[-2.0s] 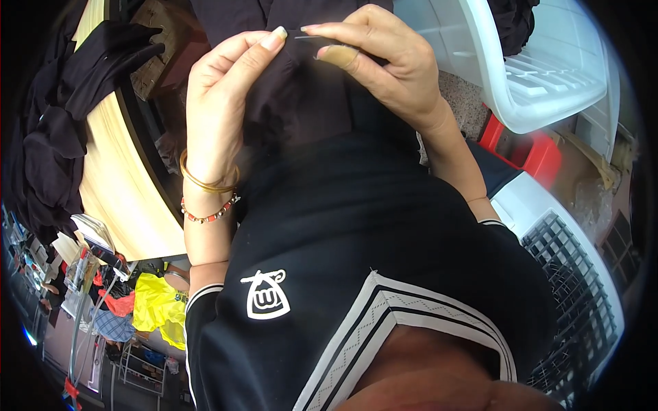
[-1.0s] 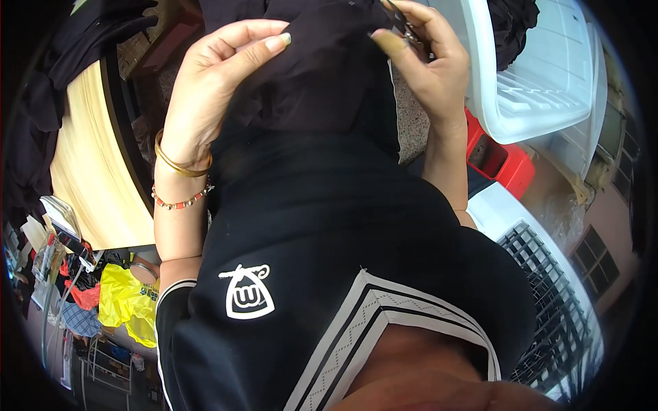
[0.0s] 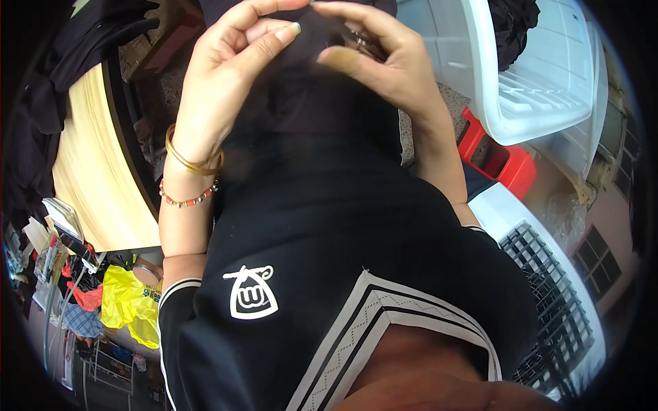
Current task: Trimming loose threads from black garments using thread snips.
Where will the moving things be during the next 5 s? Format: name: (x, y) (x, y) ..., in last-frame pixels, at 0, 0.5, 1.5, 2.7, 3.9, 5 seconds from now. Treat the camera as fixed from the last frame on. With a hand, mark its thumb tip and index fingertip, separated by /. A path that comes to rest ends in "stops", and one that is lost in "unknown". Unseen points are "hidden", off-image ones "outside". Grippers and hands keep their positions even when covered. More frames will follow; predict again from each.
metal thread snips: (362, 42) (388, 23) (334, 46) (397, 24) hidden hidden
black garment: (308, 67) (313, 60) (305, 69) (28, 119) hidden hidden
left hand: (291, 36)/(302, 3) (271, 60)/(277, 46) (281, 48)/(294, 35) unknown
right hand: (325, 56)/(322, 27) (362, 36)/(360, 23) (330, 58)/(316, 32) (376, 31)/outside outside outside

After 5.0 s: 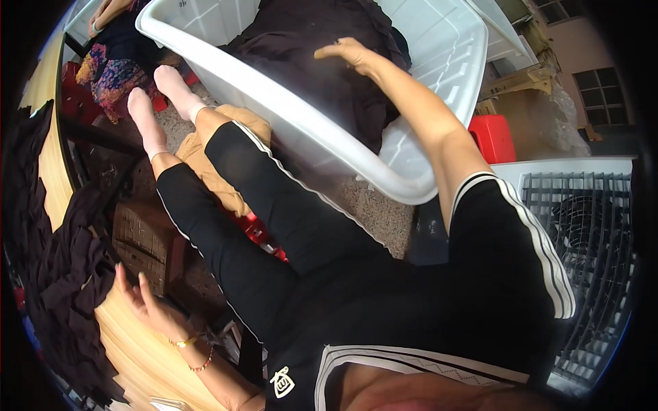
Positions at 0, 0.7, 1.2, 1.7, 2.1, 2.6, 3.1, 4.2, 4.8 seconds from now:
metal thread snips: hidden hidden (332, 25) (371, 40) hidden hidden hidden (255, 325) (374, 167)
black buttoned garment: (314, 67) (293, 184) (312, 182) (312, 182) (306, 164) (302, 165) (305, 174) (225, 264) (292, 201)
left hand: (141, 275)/(122, 263) (190, 299)/(207, 249) (188, 265)/(167, 244) (324, 154)/(322, 115) (347, 146)/(347, 137) (346, 152)/(349, 142) (338, 141)/(343, 128) (148, 300)/(149, 256) (252, 235)/(230, 220)
right hand: (318, 55)/(321, 55) (302, 361)/(277, 316) (321, 57)/(329, 48) (355, 49)/(373, 45) (343, 40)/(374, 20) (354, 38)/(367, 35) (355, 57)/(363, 50) (277, 388)/(226, 344) (345, 182)/(328, 162)

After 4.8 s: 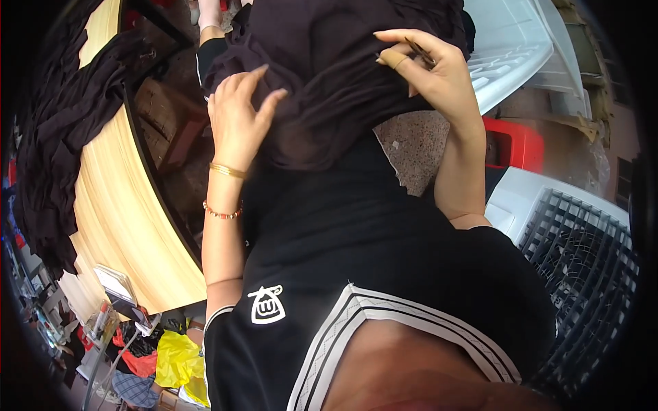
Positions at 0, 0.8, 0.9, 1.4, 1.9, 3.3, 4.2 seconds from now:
metal thread snips: (419, 53) (536, 32) (522, 32) (366, 66) (403, 48) hidden (361, 56)
black buttoned garment: (329, 77) (315, 83) (309, 81) (294, 84) (281, 97) (371, 104) (296, 113)
right hand: (389, 56)/(380, 35) (546, 26)/(543, 31) (536, 14)/(530, 14) (324, 73)/(318, 39) (363, 40)/(341, 38) (491, 108)/(482, 83) (331, 70)/(345, 83)

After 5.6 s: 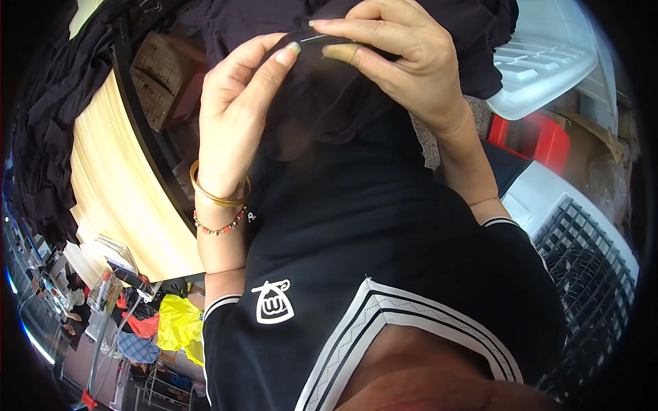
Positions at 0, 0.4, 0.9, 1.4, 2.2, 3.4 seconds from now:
metal thread snips: (337, 40) (387, 32) (382, 11) (306, 48) (298, 47) (329, 31)
black buttoned garment: (324, 77) (317, 79) (308, 74) (297, 90) (303, 89) (307, 85)
left hand: (287, 53)/(301, 38) (279, 55)/(285, 38) (233, 67)/(248, 51) (247, 56)/(263, 44) (253, 57)/(270, 46) (261, 79)/(263, 55)
right hand: (335, 47)/(329, 24) (329, 44)/(344, 23) (342, 19)/outside (315, 62)/(288, 32) (287, 47)/(265, 29) (327, 46)/(302, 2)

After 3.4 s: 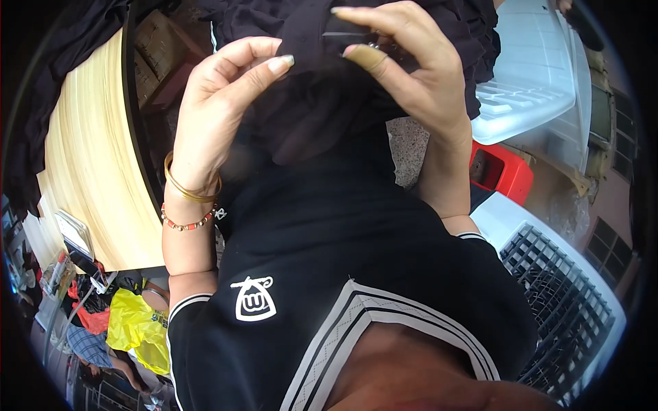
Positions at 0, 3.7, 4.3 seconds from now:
metal thread snips: (360, 38) (447, 65) (456, 45)
black buttoned garment: (319, 82) (310, 25) (314, 72)
right hand: (353, 51)/(347, 7) (415, 41)/(434, 15) (436, 29)/(406, 9)

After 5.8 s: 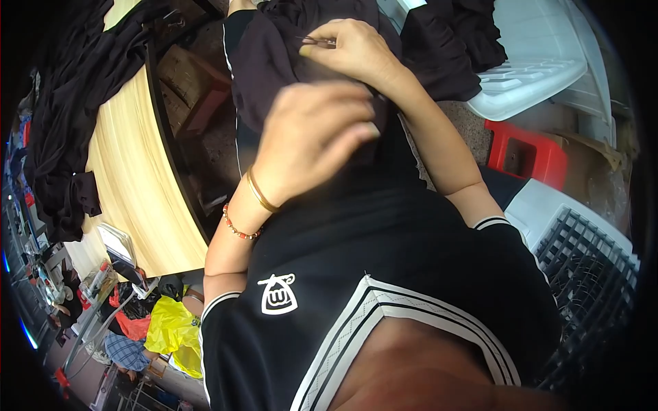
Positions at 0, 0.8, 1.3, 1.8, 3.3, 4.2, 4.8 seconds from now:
metal thread snips: (321, 43) (493, 74) (495, 105) (486, 116) (302, 29) (306, 25) (282, 50)
black buttoned garment: (308, 72) (360, 86) (371, 85) (374, 71) (300, 91) (309, 94) (299, 107)
left hand: (354, 131)/(355, 115) (249, 49)/(243, 32) (346, 40)/(332, 35) (313, 29)/(316, 22) (230, 51)/(245, 28) (239, 50)/(257, 28) (225, 78)/(224, 49)
right hand: (305, 55)/(315, 36) (474, 78)/(464, 62) (463, 130)/(459, 116) (453, 135)/(450, 120) (295, 44)/(291, 12) (306, 41)/(303, 16) (279, 53)/(259, 24)

